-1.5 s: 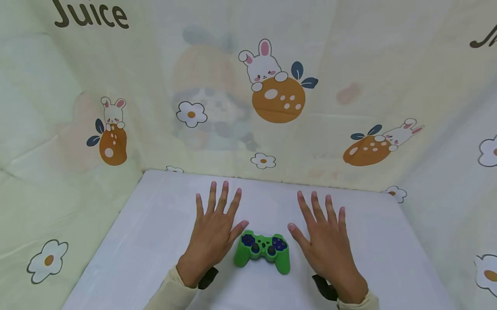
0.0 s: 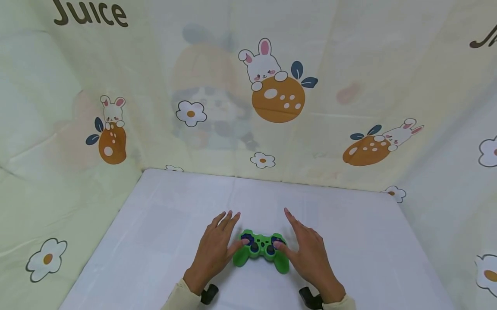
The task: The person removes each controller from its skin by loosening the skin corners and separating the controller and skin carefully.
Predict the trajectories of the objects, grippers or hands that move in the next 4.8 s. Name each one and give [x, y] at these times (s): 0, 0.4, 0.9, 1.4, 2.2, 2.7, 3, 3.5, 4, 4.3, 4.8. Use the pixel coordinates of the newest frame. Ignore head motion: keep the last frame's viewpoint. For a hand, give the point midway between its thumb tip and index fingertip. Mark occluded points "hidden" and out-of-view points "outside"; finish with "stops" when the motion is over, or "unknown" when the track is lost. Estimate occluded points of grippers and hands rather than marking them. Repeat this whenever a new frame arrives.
left hand: [252, 224] [253, 231] [254, 235] stops
right hand: [287, 223] [285, 229] [284, 234] stops

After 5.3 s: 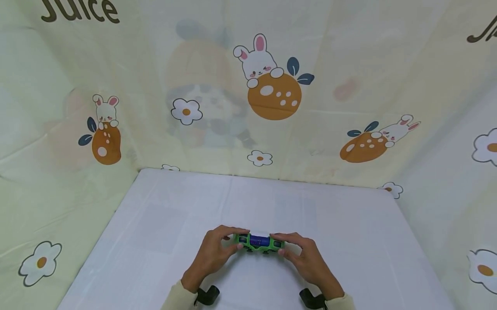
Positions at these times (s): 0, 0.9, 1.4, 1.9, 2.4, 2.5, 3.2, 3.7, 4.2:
blue game controller: [259, 242] [259, 245] [258, 248] [258, 251] [258, 252] [258, 253] [258, 252] stops
left hand: [254, 236] [254, 241] [254, 246] [256, 250] [262, 252] [265, 252] [265, 247] stops
right hand: [282, 240] [279, 244] [280, 251] [278, 255] [276, 254] [275, 255] [272, 252] stops

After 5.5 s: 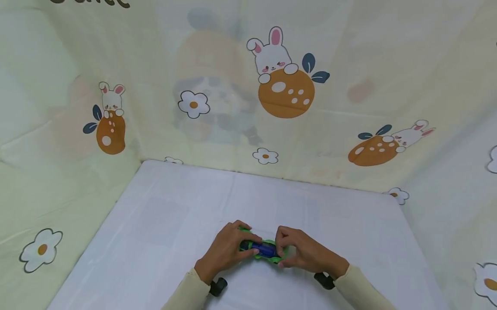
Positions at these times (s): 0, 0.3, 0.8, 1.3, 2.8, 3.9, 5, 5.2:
left hand: [268, 244] [268, 243] [269, 240] [269, 241] [269, 239] [265, 239] [262, 235] [257, 235]
right hand: [287, 259] [292, 260] [292, 256] [290, 259] [283, 249] [279, 249] stops

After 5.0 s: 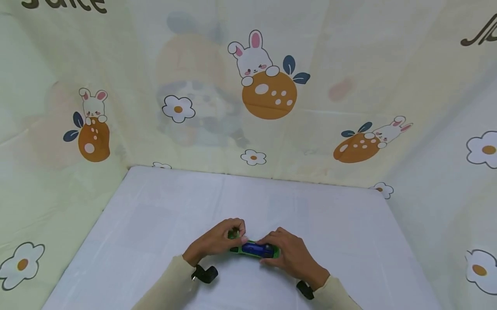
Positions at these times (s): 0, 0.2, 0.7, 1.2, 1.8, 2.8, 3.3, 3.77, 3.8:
left hand: [251, 236] [247, 236] [241, 239] [237, 241] [242, 236] [243, 243] [247, 246] stops

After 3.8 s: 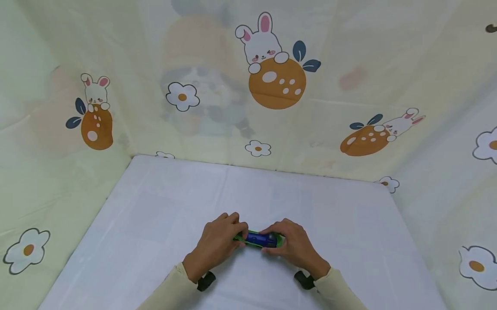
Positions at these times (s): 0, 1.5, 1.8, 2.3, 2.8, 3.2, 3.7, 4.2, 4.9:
blue game controller: [256, 239] [257, 236] [256, 233] [256, 234] [253, 229] stops
green silicone controller skin: [256, 240] [256, 240] [255, 238] [254, 239] [253, 233] stops
left hand: [253, 240] [244, 240] [244, 236] [245, 228] [244, 220] [244, 219] [242, 223] [241, 225] [245, 220]
right hand: [269, 239] [269, 236] [270, 233] [276, 237] [281, 224] [280, 225] [280, 228] [281, 232] [281, 224]

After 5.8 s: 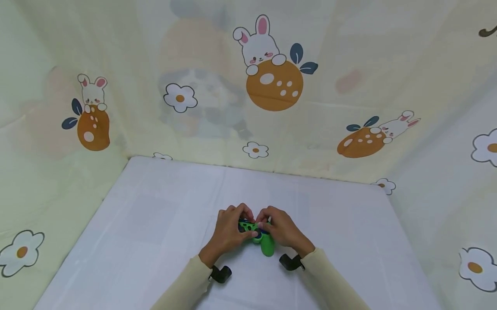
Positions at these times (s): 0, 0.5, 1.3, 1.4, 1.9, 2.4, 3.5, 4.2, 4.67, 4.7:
blue game controller: [250, 227] [250, 229] [252, 228] [252, 227] [254, 228] [247, 226] [239, 229] stops
left hand: [263, 223] [263, 225] [261, 226] [260, 225] [260, 225] [254, 221] [249, 226] stops
right hand: [266, 222] [266, 223] [267, 237] [267, 237] [268, 237] [262, 229] [252, 222] [252, 220] [248, 224] [248, 225]

